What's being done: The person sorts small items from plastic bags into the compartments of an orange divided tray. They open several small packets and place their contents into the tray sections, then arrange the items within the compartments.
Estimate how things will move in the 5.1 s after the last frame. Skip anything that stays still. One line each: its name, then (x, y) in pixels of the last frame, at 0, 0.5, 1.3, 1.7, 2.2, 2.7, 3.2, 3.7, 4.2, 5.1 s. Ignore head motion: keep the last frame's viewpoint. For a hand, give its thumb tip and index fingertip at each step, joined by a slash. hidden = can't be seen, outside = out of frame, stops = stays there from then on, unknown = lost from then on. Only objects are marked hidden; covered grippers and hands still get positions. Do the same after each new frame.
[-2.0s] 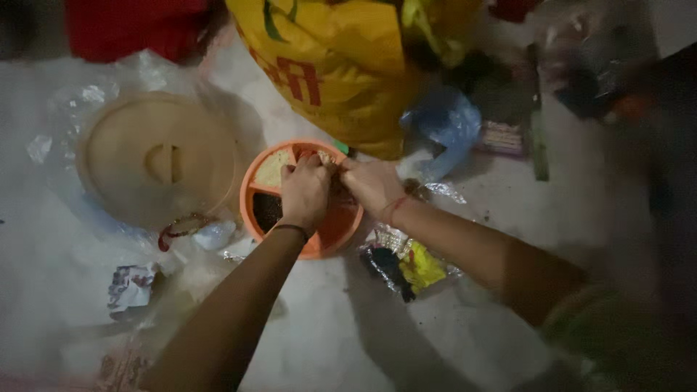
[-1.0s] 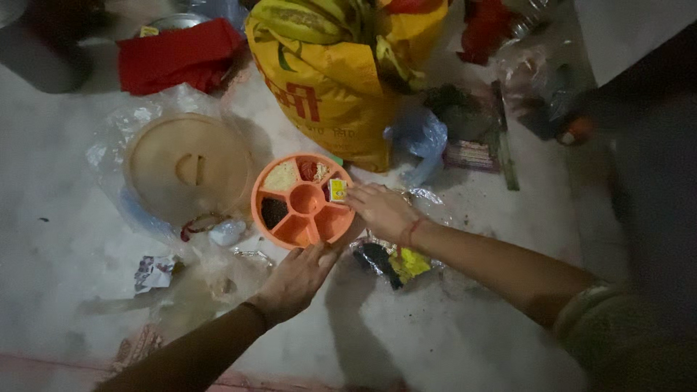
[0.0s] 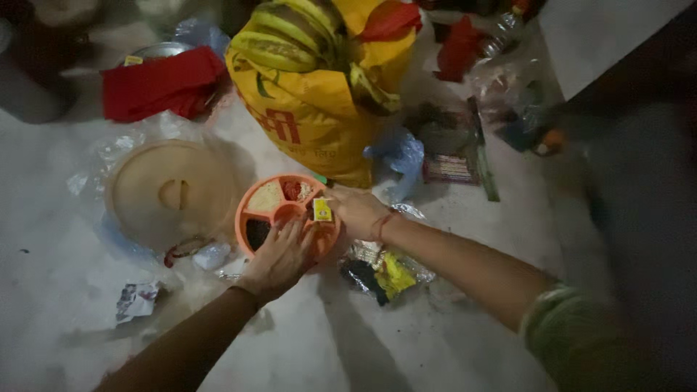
clear packet of black seeds: (521, 127) (521, 127) (521, 127) (525, 118) (507, 110) (365, 233) (302, 242) (286, 244) (285, 239) (323, 220)
left hand: (313, 259)/(315, 222) (369, 252)/(371, 216) (376, 292)/(379, 276) (385, 270)/(390, 257) (359, 264)/(365, 242) (362, 251)/(362, 212) (288, 238)/(294, 232) (264, 240)/(267, 233) (266, 227)/(273, 220) (300, 199)/(315, 190)
right hand: (340, 214)/(326, 198) (449, 234)/(436, 221) (502, 142)/(521, 117) (510, 130)/(528, 120) (527, 109)/(527, 102) (383, 220)/(386, 218) (321, 237)/(328, 222) (318, 235)/(312, 233) (315, 248)/(315, 234) (339, 195)/(322, 191)

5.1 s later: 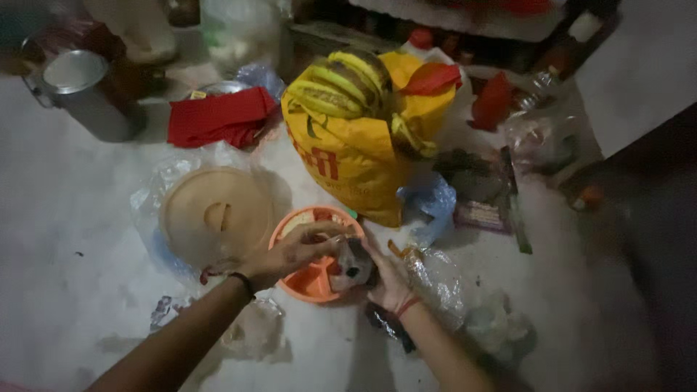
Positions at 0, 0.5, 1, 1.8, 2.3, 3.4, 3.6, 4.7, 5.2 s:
clear packet of black seeds: (351, 265) (373, 249) (366, 247) (357, 248) (347, 250) (339, 245) (338, 247) stops
left hand: (332, 244)/(345, 235) (326, 271)/(327, 258) (326, 270)/(336, 262) (341, 274)/(337, 252) (333, 265)/(335, 253) (326, 264)/(327, 251) (328, 266)/(328, 255) (319, 272)/(322, 259) (316, 278)/(323, 266)
right hand: (367, 241)/(350, 235) (373, 249)/(376, 236) (365, 250)/(372, 231) (352, 257)/(354, 235) (342, 262)/(342, 232) (356, 271)/(361, 260) (358, 270)/(359, 257) (355, 268)/(352, 254) (356, 267)/(352, 258)

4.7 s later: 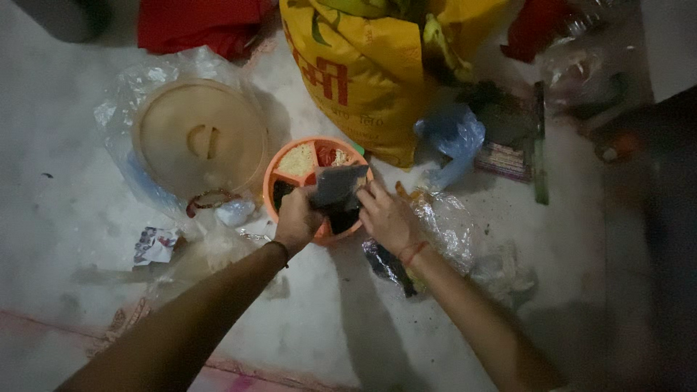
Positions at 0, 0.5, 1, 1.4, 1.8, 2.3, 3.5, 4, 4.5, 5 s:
left hand: (321, 211)/(326, 197) (317, 217)/(326, 205) (340, 212)/(333, 197) (331, 206)/(335, 198) (328, 207)/(333, 194) (324, 208)/(335, 198) (324, 208)/(330, 201) (316, 201)/(325, 198) (314, 200)/(322, 199) (326, 204)/(330, 202)
right hand: (363, 210)/(361, 194) (363, 208)/(359, 198) (364, 206)/(361, 195) (362, 213)/(361, 201) (365, 210)/(361, 195) (365, 207)/(363, 196) (357, 213)/(360, 199) (350, 216)/(350, 197) (358, 212)/(359, 203) (357, 209)/(361, 202)

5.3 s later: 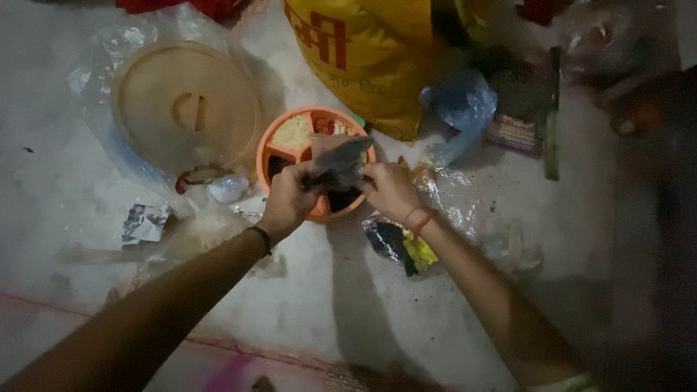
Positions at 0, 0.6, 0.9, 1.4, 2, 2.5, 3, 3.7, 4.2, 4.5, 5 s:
clear packet of black seeds: (339, 161) (344, 163) (343, 162) (344, 164) (330, 156) (330, 159) (329, 157) (300, 165) (280, 168) (256, 166) (264, 160)
left hand: (323, 185)/(328, 175) (314, 183)/(326, 169) (314, 186)/(327, 170) (313, 184)/(327, 170) (313, 179)/(318, 156) (313, 166)/(306, 150) (299, 147)/(306, 157) (263, 161)/(257, 174) (234, 162)/(242, 182) (217, 157)/(225, 181) (234, 160)/(243, 173)
right hand: (364, 183)/(364, 179) (364, 185)/(360, 178) (360, 190)/(357, 171) (367, 187)/(360, 176) (354, 178)/(356, 166) (357, 169)/(352, 168) (361, 143)/(353, 153) (362, 171)/(365, 150) (347, 174)/(352, 153) (352, 160)/(360, 135) (365, 143)/(359, 139)

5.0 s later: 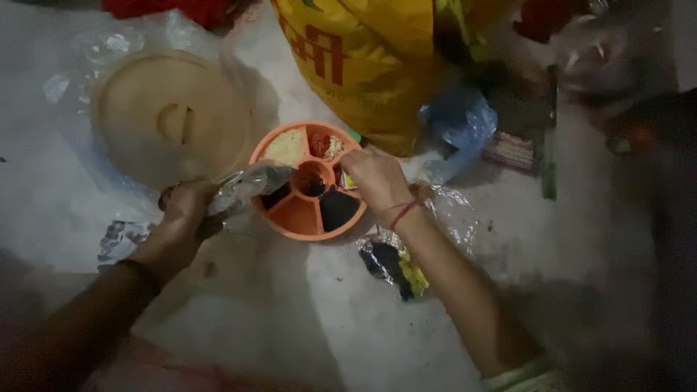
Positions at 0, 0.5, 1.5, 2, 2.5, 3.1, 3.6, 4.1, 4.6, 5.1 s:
clear packet of black seeds: (249, 187) (258, 191) (256, 191) (252, 184) (260, 183) (256, 185) (254, 185) (254, 185) (251, 182) (240, 219)
left hand: (217, 188)/(226, 201) (224, 182)/(230, 200) (221, 189)/(224, 203) (219, 183)/(224, 200) (220, 185)/(228, 200) (217, 187)/(224, 207) (214, 184)/(228, 203) (216, 183)/(220, 204) (219, 204)/(229, 206) (202, 205)/(203, 214)
right hand: (355, 172)/(349, 168) (342, 219)/(333, 181) (333, 212)/(321, 190) (327, 218)/(317, 193) (335, 213)/(326, 187) (335, 228)/(323, 206) (331, 218)/(323, 210) (341, 222)/(327, 209) (346, 229)/(332, 224) (347, 188)/(337, 183)

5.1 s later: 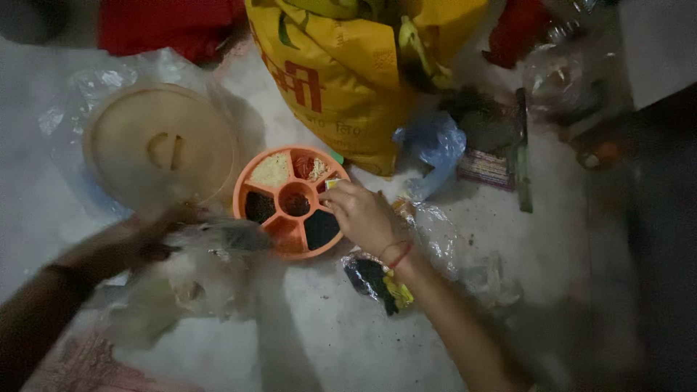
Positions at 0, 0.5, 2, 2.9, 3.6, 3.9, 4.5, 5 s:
clear packet of black seeds: (231, 235) (204, 243) (173, 239) stops
left hand: (193, 223)/(195, 231) (181, 221)/(185, 205) (245, 211)/(229, 204) (243, 210)/(227, 201) (249, 231)/(232, 203) (247, 218)/(232, 202) (251, 224)/(236, 204) (247, 212)/(233, 203)
right hand: (333, 202)/(324, 198) (320, 215)/(313, 211) (299, 220)/(298, 215) (315, 222)/(315, 225) (302, 218)/(304, 220) (305, 212)/(298, 217) (318, 237)/(298, 216) (326, 244)/(314, 223)

